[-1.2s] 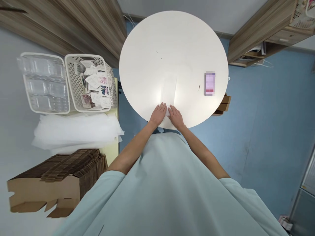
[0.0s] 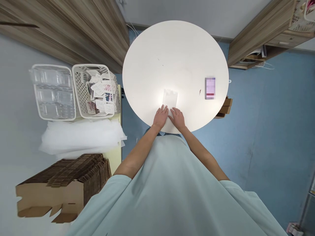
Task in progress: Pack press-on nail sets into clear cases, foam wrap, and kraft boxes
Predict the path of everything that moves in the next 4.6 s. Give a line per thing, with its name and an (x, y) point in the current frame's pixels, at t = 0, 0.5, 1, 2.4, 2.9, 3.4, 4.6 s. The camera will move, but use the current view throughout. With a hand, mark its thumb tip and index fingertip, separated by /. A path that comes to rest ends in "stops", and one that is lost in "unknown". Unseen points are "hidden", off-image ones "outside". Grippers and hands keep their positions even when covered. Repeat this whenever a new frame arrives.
white foam-wrapped package: (170, 105) (166, 116) (168, 112) (151, 111) (147, 114) (143, 120) (143, 120)
left hand: (164, 114)/(169, 108) (164, 130)/(166, 122) (164, 115)/(165, 110) (146, 124)/(145, 119) (123, 144)/(125, 137) (77, 197)/(76, 191) (66, 215)/(69, 202)
right hand: (170, 115)/(170, 109) (169, 129)/(168, 122) (170, 113)/(170, 111) (151, 112)/(153, 114) (147, 124)/(146, 124) (95, 177)/(102, 172) (96, 193)/(92, 186)

